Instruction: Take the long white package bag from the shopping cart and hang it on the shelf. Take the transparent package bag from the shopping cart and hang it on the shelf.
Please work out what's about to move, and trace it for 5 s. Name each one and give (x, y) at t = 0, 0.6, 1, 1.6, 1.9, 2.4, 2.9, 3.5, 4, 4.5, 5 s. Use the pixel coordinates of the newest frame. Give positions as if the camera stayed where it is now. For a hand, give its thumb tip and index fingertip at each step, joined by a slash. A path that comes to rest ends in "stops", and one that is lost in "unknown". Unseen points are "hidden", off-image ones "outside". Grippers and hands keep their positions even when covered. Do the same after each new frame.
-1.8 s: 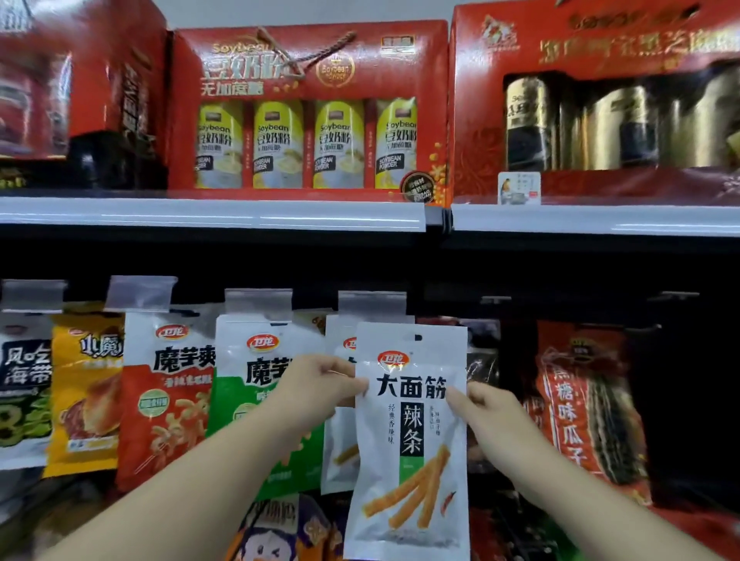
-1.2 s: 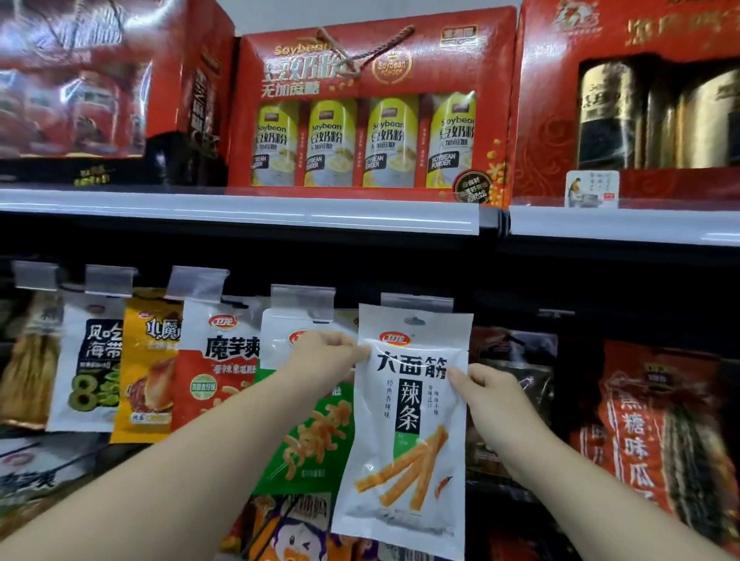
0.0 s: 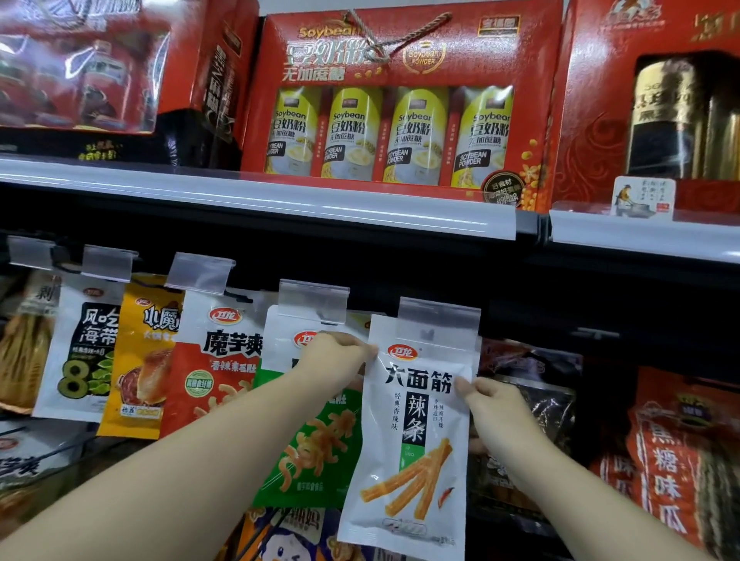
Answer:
long white snack bag: (410, 437) (415, 424) stops
left hand: (375, 345)/(377, 352) (370, 366)/(368, 372) (289, 393)/(283, 396) outside outside unknown
right hand: (453, 374)/(446, 403) (455, 385)/(461, 415) (435, 412)/(450, 412) outside outside outside outside outside outside outside outside

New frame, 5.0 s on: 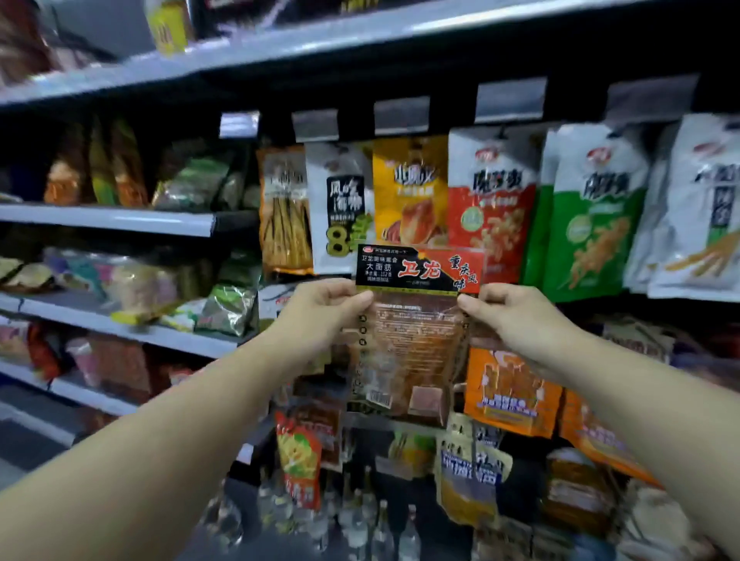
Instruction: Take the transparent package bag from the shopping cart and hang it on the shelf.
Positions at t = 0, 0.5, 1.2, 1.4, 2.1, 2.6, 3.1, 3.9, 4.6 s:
transparent snack bag with red-black top: (410, 335) (502, 162) outside outside outside outside outside outside outside
left hand: (373, 294)/(376, 313) (517, 56)/(521, 71) (730, 37)/(721, 67) outside outside outside outside outside (450, 387)/(427, 380)
right hand: (457, 295)/(475, 316) (504, 107)/(514, 113) outside outside outside outside outside outside (569, 405)/(559, 376)

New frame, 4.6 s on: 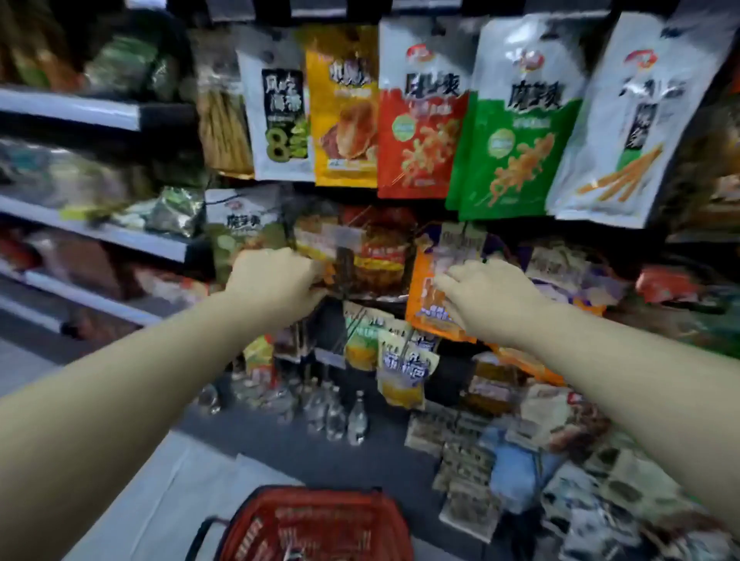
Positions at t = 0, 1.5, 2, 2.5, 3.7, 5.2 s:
transparent snack bag with red-black top: hidden outside outside (322, 551) (581, 209) outside
left hand: (335, 284)/(320, 278) outside outside (305, 553)/(307, 555) (535, 150)/(521, 165) outside
right hand: (442, 306)/(441, 282) outside outside (337, 538)/(333, 538) (621, 161)/(604, 194) outside

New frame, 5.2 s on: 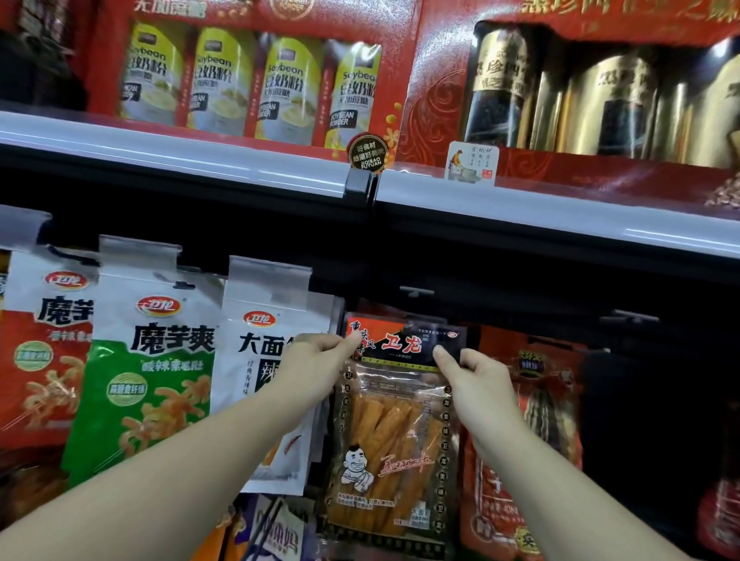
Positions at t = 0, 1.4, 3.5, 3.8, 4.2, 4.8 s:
transparent snack bag with red-black top: (394, 434) (420, 397) stops
left hand: (361, 331)/(358, 360) outside unknown
right hand: (432, 338)/(442, 364) (42, 537)/(72, 490) outside outside outside outside

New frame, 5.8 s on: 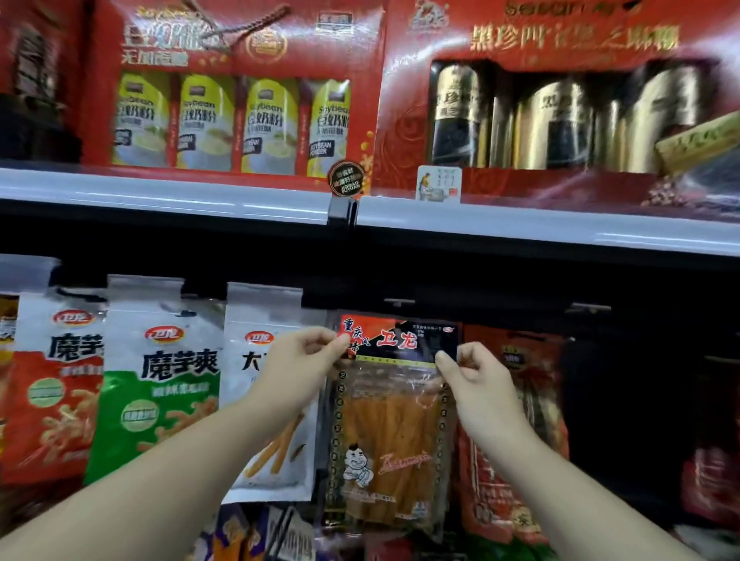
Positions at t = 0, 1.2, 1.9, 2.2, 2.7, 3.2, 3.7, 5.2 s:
transparent snack bag with red-black top: (391, 423) (388, 424) (402, 395) stops
left hand: (347, 336)/(350, 354) (351, 343)/(353, 358) (148, 425)/(132, 434) outside outside unknown
right hand: (442, 350)/(452, 369) (427, 348)/(432, 360) (293, 434)/(299, 406) outside outside outside outside outside

